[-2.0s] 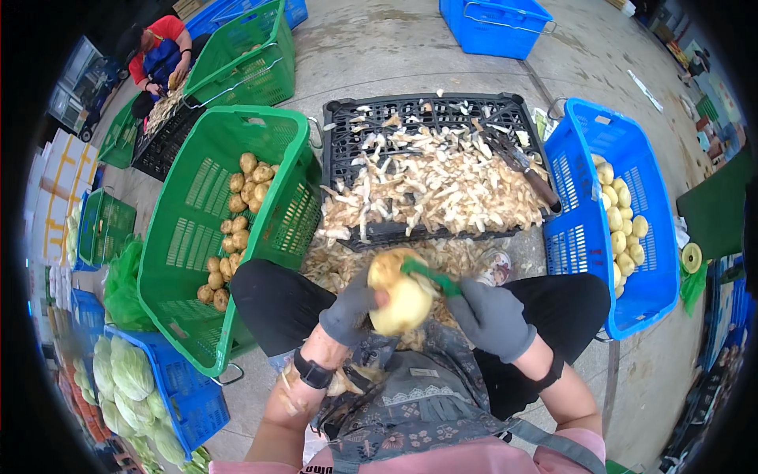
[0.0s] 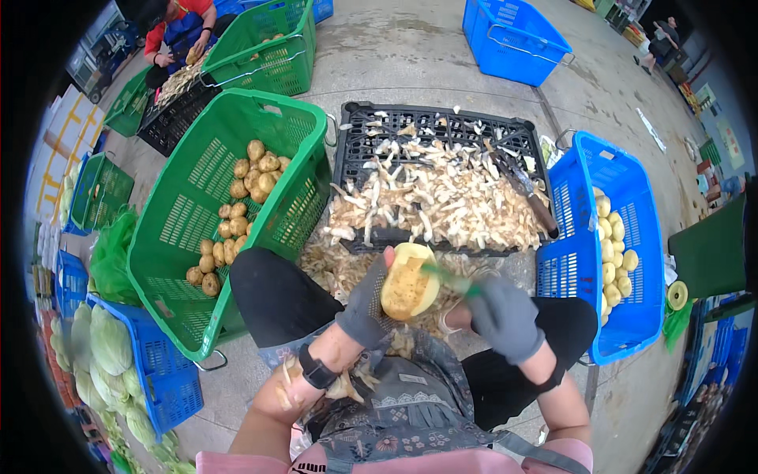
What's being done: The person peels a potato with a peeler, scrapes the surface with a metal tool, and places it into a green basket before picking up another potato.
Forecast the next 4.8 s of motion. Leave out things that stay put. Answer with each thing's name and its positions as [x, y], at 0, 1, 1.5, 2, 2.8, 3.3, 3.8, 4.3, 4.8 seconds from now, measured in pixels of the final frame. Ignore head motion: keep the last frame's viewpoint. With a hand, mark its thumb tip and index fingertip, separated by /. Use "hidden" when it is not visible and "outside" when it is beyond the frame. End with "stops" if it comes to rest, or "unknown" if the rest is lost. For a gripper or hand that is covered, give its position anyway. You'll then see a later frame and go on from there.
large peeled potato: [409, 282] [446, 287] [401, 273] [410, 279] [403, 284] [408, 290] [412, 297] [403, 290] [409, 293]
green peeler: [452, 280] [490, 223] [452, 276] [415, 288] [420, 300] [447, 263] [443, 274] [417, 292] [441, 277]
left hand: [383, 247]/[421, 255] [433, 278]/[427, 255] [360, 246]/[411, 247] [374, 258]/[411, 258] [356, 258]/[407, 255] [420, 342]/[414, 260] [419, 352]/[428, 266] [403, 344]/[411, 265] [406, 338]/[422, 265]
right hand: [466, 303]/[470, 286] [468, 268]/[477, 248] [467, 307]/[465, 289] [440, 311]/[443, 294] [439, 316]/[449, 303] [464, 301]/[468, 280] [460, 309]/[467, 296] [443, 309]/[453, 300] [456, 302]/[464, 287]

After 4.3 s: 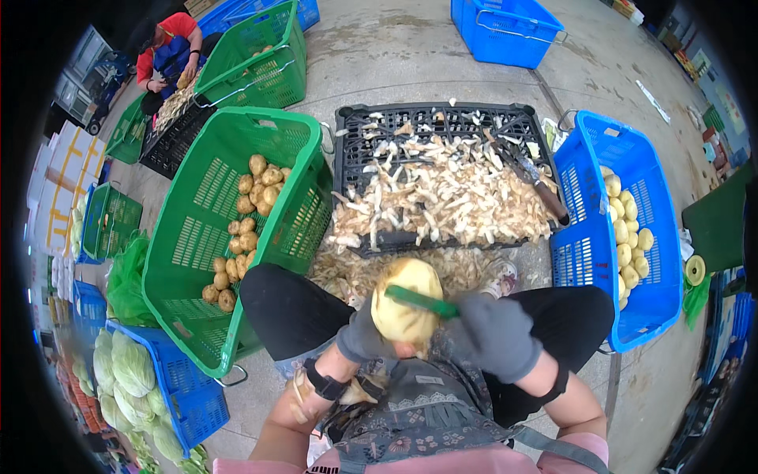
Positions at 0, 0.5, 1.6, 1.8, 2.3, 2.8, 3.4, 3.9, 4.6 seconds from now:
large peeled potato: [407, 301] [413, 304] [435, 325] [446, 280] [428, 286] [419, 294] [409, 288] [424, 306] [443, 315]
green peeler: [422, 302] [445, 285] [472, 241] [492, 252] [469, 247] [446, 267] [443, 286] [463, 287] [507, 146]
left hand: [409, 355]/[414, 273] [412, 350]/[426, 272] [439, 362]/[441, 275] [459, 317]/[428, 243] [436, 324]/[438, 264] [431, 337]/[421, 259] [376, 279]/[417, 270] [408, 333]/[441, 315] [424, 318]/[427, 314]
right hand: [449, 317]/[459, 307] [462, 309]/[469, 293] [482, 298]/[485, 282] [465, 304]/[479, 273] [481, 282]/[479, 269] [472, 293]/[479, 279] [469, 304]/[471, 282] [489, 297]/[481, 273] [511, 182]/[508, 179]

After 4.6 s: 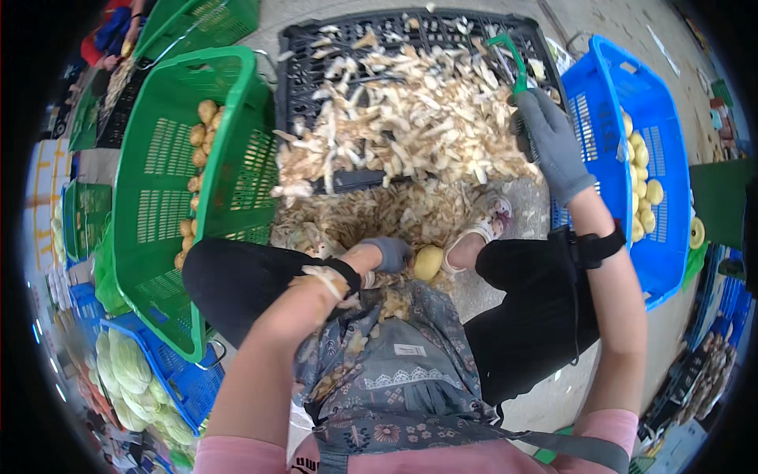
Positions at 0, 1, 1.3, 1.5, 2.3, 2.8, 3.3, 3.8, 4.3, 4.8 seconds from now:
large peeled potato: [428, 262] [429, 254] [429, 251] [394, 226] [327, 193] [348, 212] [367, 233] [349, 236] [353, 217] [349, 191]
green peeler: [512, 64] [468, 105] [468, 105] [468, 105] [459, 66] [368, 144] [390, 209] [385, 213] [404, 132] [379, 137]
left hand: [406, 268]/[409, 261] [434, 283]/[444, 262] [431, 266]/[424, 242] [383, 240]/[404, 211] [340, 232]/[359, 165] [334, 231]/[375, 202] [348, 253]/[393, 209] [341, 263]/[399, 212] [370, 268]/[381, 177] [397, 249]/[354, 156]
right hand: [517, 113]/[510, 107] [548, 138]/[556, 127] [511, 132]/[523, 119] [502, 131]/[515, 122] [483, 106]/[488, 98] [410, 178]/[401, 157] [438, 212]/[420, 185] [441, 207]/[431, 183] [448, 186]/[452, 172] [414, 213]/[417, 193]

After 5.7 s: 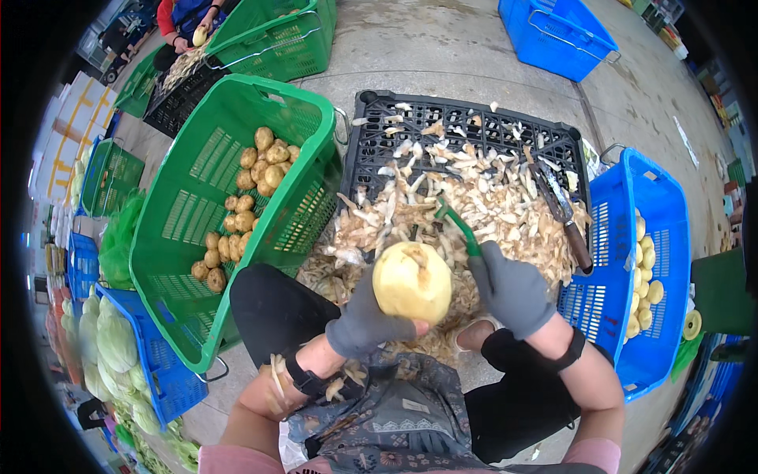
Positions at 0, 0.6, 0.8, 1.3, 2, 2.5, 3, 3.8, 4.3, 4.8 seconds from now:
large peeled potato: [412, 284] [420, 307] [420, 303] [419, 294] [410, 285] [397, 274] [407, 283] [405, 284] [404, 288] [406, 295]
green peeler: [459, 226] [434, 307] [467, 237] [504, 205] [500, 228] stops
slotted metal knife with wooden handle: [565, 213] [565, 213] [565, 213] [565, 213] [560, 183] [456, 225] [439, 226] [446, 227] [433, 228] [418, 241]
left hand: [430, 327]/[425, 260] [410, 332]/[442, 278] [408, 325]/[437, 280] [409, 330]/[433, 279] [411, 322]/[424, 262] [420, 309]/[398, 241] [430, 324]/[415, 256] [432, 322]/[410, 254] [427, 321]/[405, 257] [416, 333]/[419, 269]
right hand: [463, 288]/[476, 275] [475, 303]/[471, 282] [486, 267]/[486, 251] [518, 220]/[522, 213] [556, 217]/[566, 209] [481, 269]/[470, 277] [471, 269]/[457, 291] [459, 281]/[449, 299] [459, 281]/[447, 299] [454, 289]/[459, 321]

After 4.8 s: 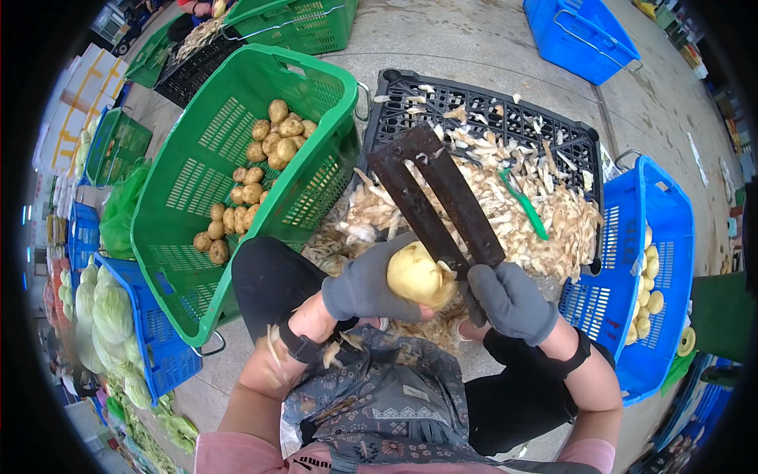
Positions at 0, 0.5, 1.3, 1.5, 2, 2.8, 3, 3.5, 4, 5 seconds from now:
large peeled potato: [422, 275] [433, 280] [424, 243] [419, 242] [420, 241] [418, 248] [419, 242] [415, 253] [467, 254] hidden
slotted metal knife with wooden handle: [445, 217] [514, 193] [473, 200] [468, 201] [482, 200] [462, 212] [464, 216] [569, 164] [580, 211] [580, 211]
left hand: [430, 314]/[436, 249] [442, 309]/[454, 262] [447, 290]/[429, 216] [445, 286]/[423, 215] [449, 287]/[412, 212] [444, 293]/[422, 217] [445, 286]/[421, 213] [431, 299]/[421, 224] [478, 287]/[467, 231] [218, 230]/[217, 227]
right hand: [472, 272]/[473, 305] [485, 256]/[484, 245] [465, 280]/[468, 265] [460, 284]/[465, 271] [457, 281]/[456, 271] [451, 294]/[452, 289] [449, 292]/[446, 289] [548, 197]/[553, 191] [519, 252]/[515, 221] [643, 219]/[637, 225]

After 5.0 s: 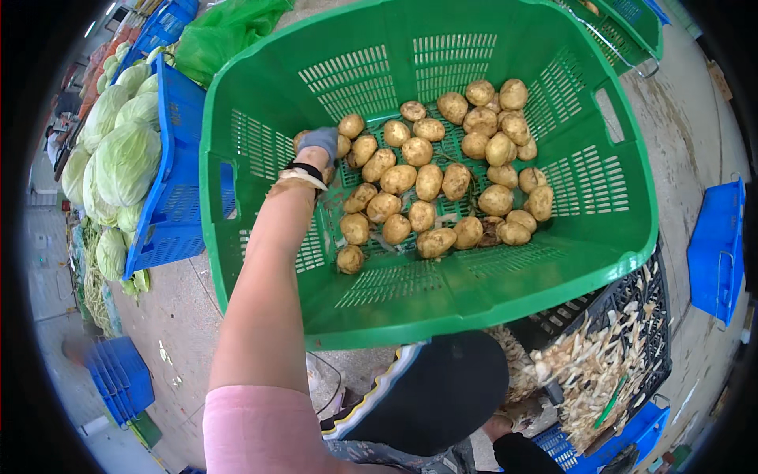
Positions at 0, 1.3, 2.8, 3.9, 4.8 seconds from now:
green peeler: [610, 402] [610, 402] [610, 402] [564, 426] [596, 420]
large brown-skinned potato: hidden [307, 141] [598, 446] [574, 407] [559, 409]
left hand: [333, 145]/[333, 137] [315, 149]/[307, 127] [583, 465]/[608, 425] [593, 383]/[592, 395] [579, 389]/[577, 399]
right hand: [635, 451]/[630, 452] [610, 421]/[605, 416] [592, 465]/[616, 434] [560, 449]/[576, 440] [574, 447]/[583, 439]

